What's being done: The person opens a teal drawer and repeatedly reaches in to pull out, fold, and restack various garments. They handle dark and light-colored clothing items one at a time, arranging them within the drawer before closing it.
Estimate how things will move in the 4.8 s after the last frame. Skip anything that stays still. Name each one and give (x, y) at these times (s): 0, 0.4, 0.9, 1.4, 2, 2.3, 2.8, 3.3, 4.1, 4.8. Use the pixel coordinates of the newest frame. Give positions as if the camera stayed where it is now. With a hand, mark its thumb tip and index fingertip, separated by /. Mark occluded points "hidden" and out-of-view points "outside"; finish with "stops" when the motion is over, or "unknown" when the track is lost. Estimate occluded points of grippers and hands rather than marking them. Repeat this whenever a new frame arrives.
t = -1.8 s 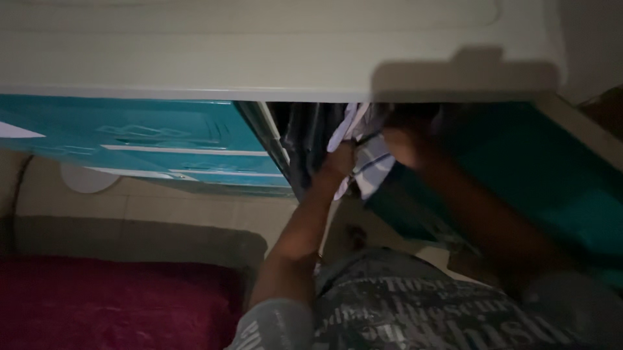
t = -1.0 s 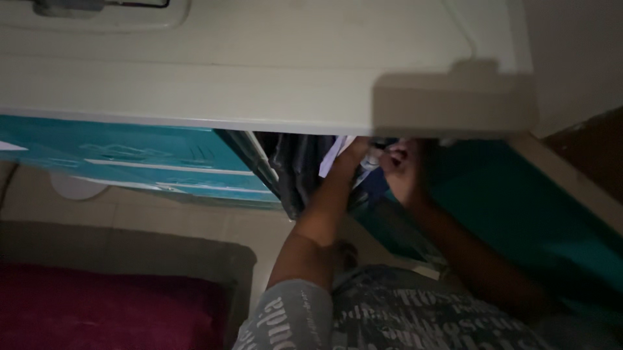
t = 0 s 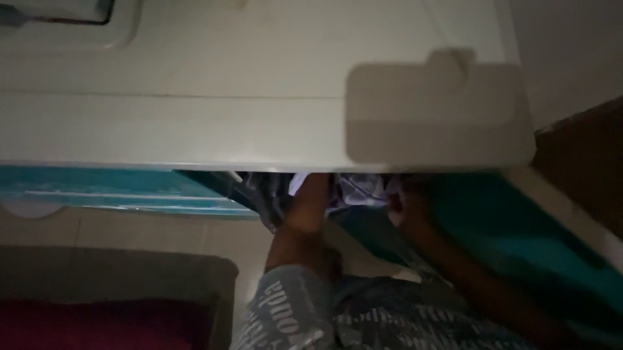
white and grey plaid shirt: (362, 190) (360, 190) (356, 196) (354, 190) (343, 188) (331, 188) (271, 213) (301, 182) (323, 174) (323, 174)
blue garment: hidden hidden hidden hidden hidden hidden (345, 158) (345, 158) (344, 161) (346, 181)
left hand: (337, 120)/(340, 117) (323, 161)/(327, 162) (332, 165)/(335, 164) (334, 134)/(336, 130) (342, 126)/(344, 120) (342, 145)/(347, 137) (323, 208)/(326, 208) (318, 178)/(320, 172) (336, 175)/(331, 162) (340, 199)/(334, 188)
right hand: (393, 210)/(396, 195) (387, 203)/(391, 196) (395, 208)/(398, 202) (375, 196)/(376, 197) (371, 184)/(371, 192) (357, 185)/(360, 185) (290, 154)/(299, 148) (364, 160)/(381, 145) (358, 150)/(368, 140) (353, 151)/(360, 142)

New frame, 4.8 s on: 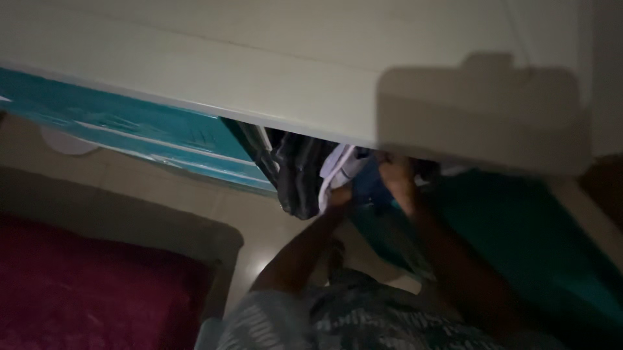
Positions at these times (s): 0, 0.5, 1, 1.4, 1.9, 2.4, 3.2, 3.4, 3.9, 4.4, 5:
blue garment: (368, 182) (363, 198) (373, 194) (370, 192) (392, 163) (386, 168) (388, 184) (379, 190) (344, 218) (346, 172) (365, 166)
navy garment: (374, 186) (374, 186) (374, 186) (374, 186) (374, 186) (374, 186) (374, 186) (374, 186) (374, 186) (365, 177) (359, 158)
left hand: (356, 199)/(352, 187) (340, 233)/(335, 227) (361, 214)/(358, 196) (352, 192)/(351, 190) (391, 147)/(393, 144) (380, 163)/(379, 160) (379, 179)/(377, 175) (368, 193)/(364, 189) (355, 207)/(352, 205) (341, 167)/(337, 160) (333, 182)/(328, 179)
right hand: (380, 154)/(388, 146) (385, 172)/(410, 149) (390, 182)/(392, 169) (397, 174)/(403, 178) (404, 174)/(409, 171) (402, 180)/(409, 182) (398, 181)/(399, 180) (392, 178)/(393, 178) (336, 163)/(336, 157) (378, 176)/(395, 158) (324, 178)/(338, 186)

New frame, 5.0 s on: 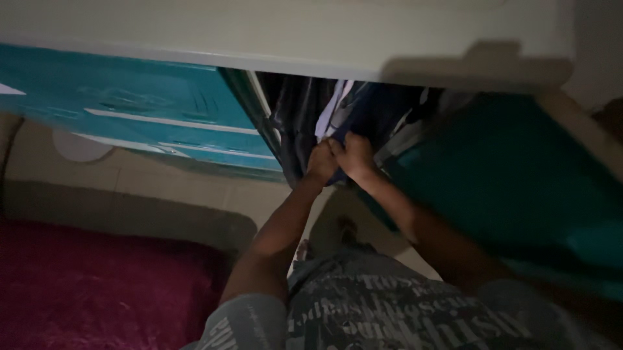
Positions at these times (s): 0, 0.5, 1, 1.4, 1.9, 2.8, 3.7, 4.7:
navy garment: (362, 126) (359, 157) (367, 162) (377, 141) (389, 135) (369, 151) hidden hidden
pale lavender shirt: (330, 111) (330, 111) (330, 111) (330, 111) (330, 111) (330, 111) (330, 111) (363, 152)
dark trousers: (297, 119) (297, 119) (297, 119) (297, 119) (297, 119) (304, 135) (319, 168) (324, 121)
left hand: (339, 148)/(334, 146) (335, 189)/(333, 190) (336, 172)/(336, 175) (376, 169)/(377, 169) (396, 145)/(399, 145) (302, 148)/(289, 142) (357, 112)/(349, 86) (341, 149)/(292, 122)
right hand: (329, 141)/(343, 149) (373, 154)/(373, 145) (390, 163)/(401, 166) (380, 157)/(393, 164) (391, 162)/(398, 169) (375, 151)/(378, 131) (369, 96)/(376, 84) (369, 151)/(390, 131)

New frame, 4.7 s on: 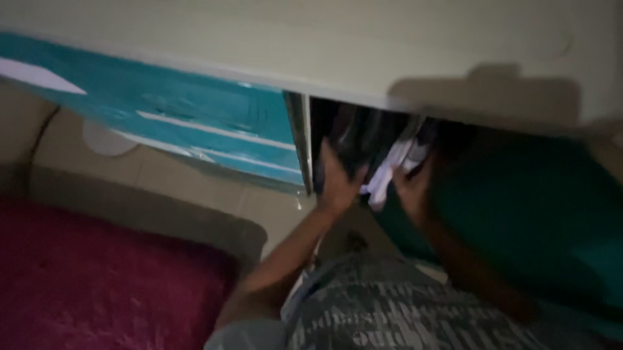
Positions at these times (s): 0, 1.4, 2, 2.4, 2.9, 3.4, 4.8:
pale lavender shirt: (388, 170) (383, 170) (382, 183) (382, 183) (382, 183) (382, 183) (376, 166)
dark trousers: (360, 141) (353, 161) (358, 167) (364, 155) (366, 153) (359, 156) (347, 158)
left hand: (370, 167)/(323, 139) (357, 178)/(329, 142) (359, 111)/(362, 98) (342, 109)/(345, 94) (345, 110)/(342, 104) (342, 111)/(339, 105) (354, 110)/(341, 100)
right hand: (392, 169)/(414, 151) (373, 182)/(376, 179) (379, 100)/(378, 85) (396, 97)/(400, 86) (375, 94)/(379, 83) (352, 98)/(359, 75) (406, 83)/(406, 75)

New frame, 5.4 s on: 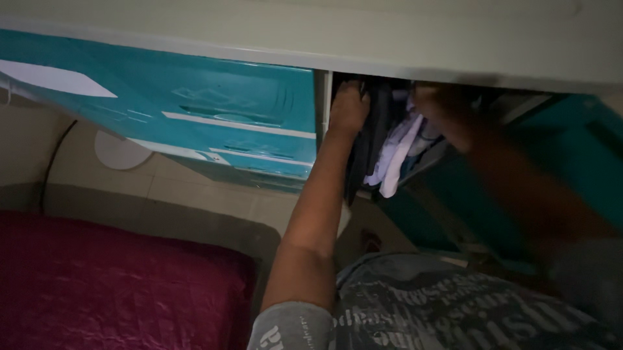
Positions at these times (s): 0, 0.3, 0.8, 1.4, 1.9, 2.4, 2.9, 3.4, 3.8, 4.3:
navy garment: hidden hidden hidden (433, 131) (433, 131) (439, 133) (434, 124) (455, 126) stops
pale lavender shirt: (396, 153) (388, 147) (403, 142) stops
dark trousers: (367, 141) (366, 149) (371, 143) (373, 141) (368, 140) (375, 137) (377, 136) (379, 144) (379, 152) (402, 165)
left hand: (366, 95)/(359, 87) (365, 94)/(359, 88) (365, 95)/(356, 84) (363, 96)/(357, 88) (371, 95)/(364, 87) (372, 99)/(362, 85) (369, 98)/(361, 80) (361, 105)/(349, 87) (358, 104)/(351, 91) (395, 101)/(381, 77)
right hand: (415, 81)/(416, 77) (388, 84)/(393, 67) (399, 80)/(404, 65) (428, 78)/(438, 61) (411, 61)/(419, 47) (434, 74)/(442, 61) (413, 71)/(417, 60) (433, 79)/(436, 72) (441, 63)/(431, 64) (406, 89)/(410, 77)

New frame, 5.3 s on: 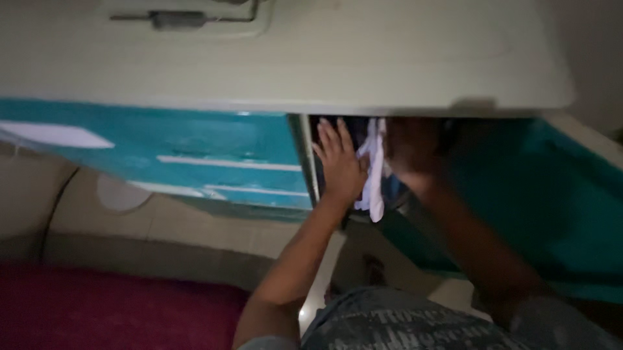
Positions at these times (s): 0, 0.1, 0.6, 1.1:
dark trousers: (346, 160) (338, 172) (283, 229) (283, 229)
left hand: (370, 154)/(352, 118) (372, 166)/(362, 128) (313, 198)/(308, 177) (250, 212)/(228, 199)
right hand: (385, 139)/(387, 114) (377, 147)/(374, 121) (341, 169)/(344, 149) (251, 216)/(236, 197)

